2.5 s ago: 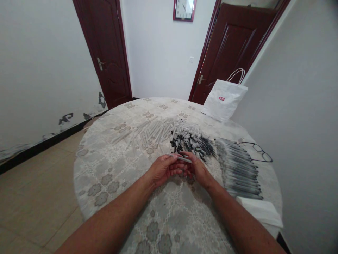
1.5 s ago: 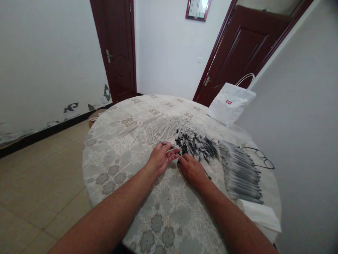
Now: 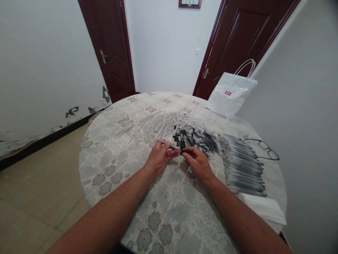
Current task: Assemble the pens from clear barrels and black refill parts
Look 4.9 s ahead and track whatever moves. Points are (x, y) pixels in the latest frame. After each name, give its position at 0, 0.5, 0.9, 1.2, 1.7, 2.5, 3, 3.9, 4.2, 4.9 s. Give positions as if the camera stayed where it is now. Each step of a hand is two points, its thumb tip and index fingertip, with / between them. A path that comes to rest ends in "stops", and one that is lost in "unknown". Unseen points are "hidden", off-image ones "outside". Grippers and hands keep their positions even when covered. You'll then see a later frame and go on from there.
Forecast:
clear pen barrel: (169, 145) (171, 145) (172, 145) (172, 145) (173, 146) (173, 147) (173, 148) (174, 149) (175, 149) (197, 136)
left hand: (172, 143)/(169, 144) (175, 144)/(170, 145) (175, 145)/(170, 145) (176, 145)/(171, 145) (177, 146)/(171, 146) (176, 146)/(172, 146) (176, 147)/(171, 147) (177, 148)/(173, 148) (179, 148)/(174, 149) (176, 146)/(175, 144)
right hand: (184, 154)/(183, 152) (184, 154)/(185, 152) (184, 153)/(185, 152) (185, 154)/(185, 151) (188, 153)/(186, 159) (186, 155)/(186, 153) (186, 156)/(186, 154) (187, 155)/(187, 162) (188, 154)/(186, 162) (207, 144)/(203, 141)

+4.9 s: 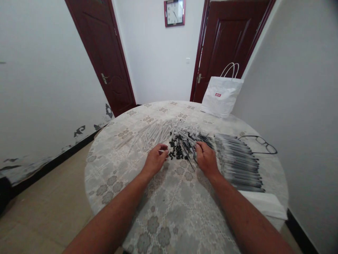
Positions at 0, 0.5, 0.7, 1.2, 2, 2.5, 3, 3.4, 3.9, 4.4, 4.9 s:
clear pen barrel: (189, 140) (195, 138) (196, 139) (195, 138) (174, 150) (173, 150) (173, 151) (179, 147) (174, 151) (171, 150) (171, 153)
left hand: (169, 152)/(169, 150) (185, 155)/(186, 155) (186, 156)/(186, 156) (185, 161)/(185, 160) (158, 146)/(162, 145) (157, 145)/(158, 149) (160, 148)/(161, 150) (158, 147)/(158, 147) (156, 146)/(154, 147) (158, 147)/(158, 146) (159, 147)/(159, 148)
right hand: (198, 146)/(195, 144) (202, 145)/(198, 141) (201, 145)/(197, 142) (200, 145)/(196, 142) (188, 155)/(184, 152) (187, 156)/(184, 153) (187, 155)/(184, 153) (192, 152)/(188, 149) (186, 157)/(183, 154) (186, 156)/(183, 153) (183, 160)/(181, 156)

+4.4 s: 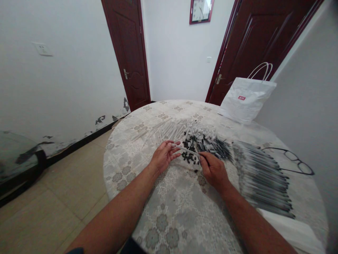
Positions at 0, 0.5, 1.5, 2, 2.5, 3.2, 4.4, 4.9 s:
clear pen barrel: (186, 149) (185, 153) (186, 155) (205, 156) (250, 146) (239, 143) hidden hidden
left hand: (173, 144)/(173, 143) (174, 145)/(173, 145) (181, 148)/(180, 147) (189, 155)/(187, 157) (189, 155)/(187, 157) (187, 155)/(186, 157) (182, 151)/(182, 149) (187, 156)/(190, 154)
right hand: (202, 158)/(198, 155) (197, 161)/(195, 157) (193, 161)/(191, 160) (208, 161)/(208, 162) (264, 152)/(260, 150) (246, 148)/(242, 146) (190, 145)/(186, 141) (203, 149)/(202, 143)

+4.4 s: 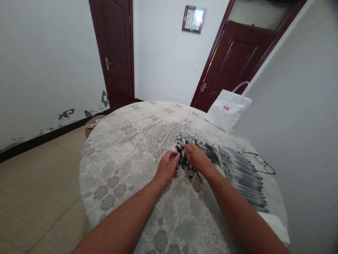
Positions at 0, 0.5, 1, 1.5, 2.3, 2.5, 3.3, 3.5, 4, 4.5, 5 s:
clear pen barrel: hidden hidden (178, 155) (176, 155) (176, 155) (176, 154) (176, 152) (185, 160) (178, 154) stops
black pen refill: hidden hidden hidden (199, 166) (195, 159) (191, 157) (192, 157) hidden hidden hidden hidden
left hand: (179, 157)/(178, 155) (185, 163)/(188, 161) (183, 158)/(182, 161) (181, 155)/(179, 158) (178, 155)/(176, 155) (176, 154)/(175, 154) (177, 153)/(176, 153) (186, 161)/(186, 160) (176, 153)/(177, 155) stops
right hand: (186, 151)/(182, 147) (202, 156)/(200, 150) (206, 170)/(207, 170) (199, 163)/(198, 165) (203, 158)/(201, 156) (199, 158)/(197, 156) (202, 157)/(197, 152) (197, 160)/(190, 153) (208, 155)/(205, 152) (201, 159)/(198, 154) (200, 161)/(199, 156)

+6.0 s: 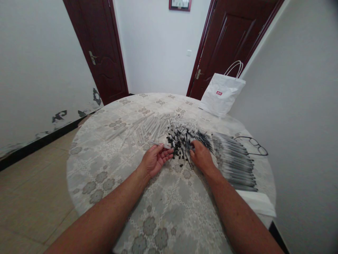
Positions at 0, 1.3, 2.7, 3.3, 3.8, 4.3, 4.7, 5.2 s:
left hand: (164, 146)/(163, 147) (164, 145)/(162, 147) (168, 148)/(167, 146) stops
right hand: (193, 151)/(191, 146) (184, 158)/(184, 158) (178, 152)/(176, 149) (180, 150)/(178, 153) (180, 151)/(177, 155) (180, 151)/(178, 156) (180, 152)/(178, 158) (179, 153)/(177, 154)

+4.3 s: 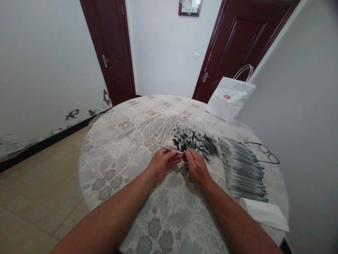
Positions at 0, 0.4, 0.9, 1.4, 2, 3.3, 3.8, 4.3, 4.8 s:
clear pen barrel: (172, 150) (172, 150) (172, 150) (172, 150) (174, 150) (190, 142) (188, 143) stops
left hand: (177, 152)/(176, 150) (177, 152)/(176, 150) (177, 151)/(176, 149) (177, 152)/(176, 151) (178, 152)/(177, 152) (179, 160)/(179, 155) (179, 160)/(180, 156) (173, 159)/(176, 154) (177, 157)/(178, 152)
right hand: (187, 154)/(185, 159) (186, 154)/(185, 161) (186, 155)/(183, 157) (186, 155)/(185, 161) (189, 153)/(188, 163) (202, 147)/(198, 147) stops

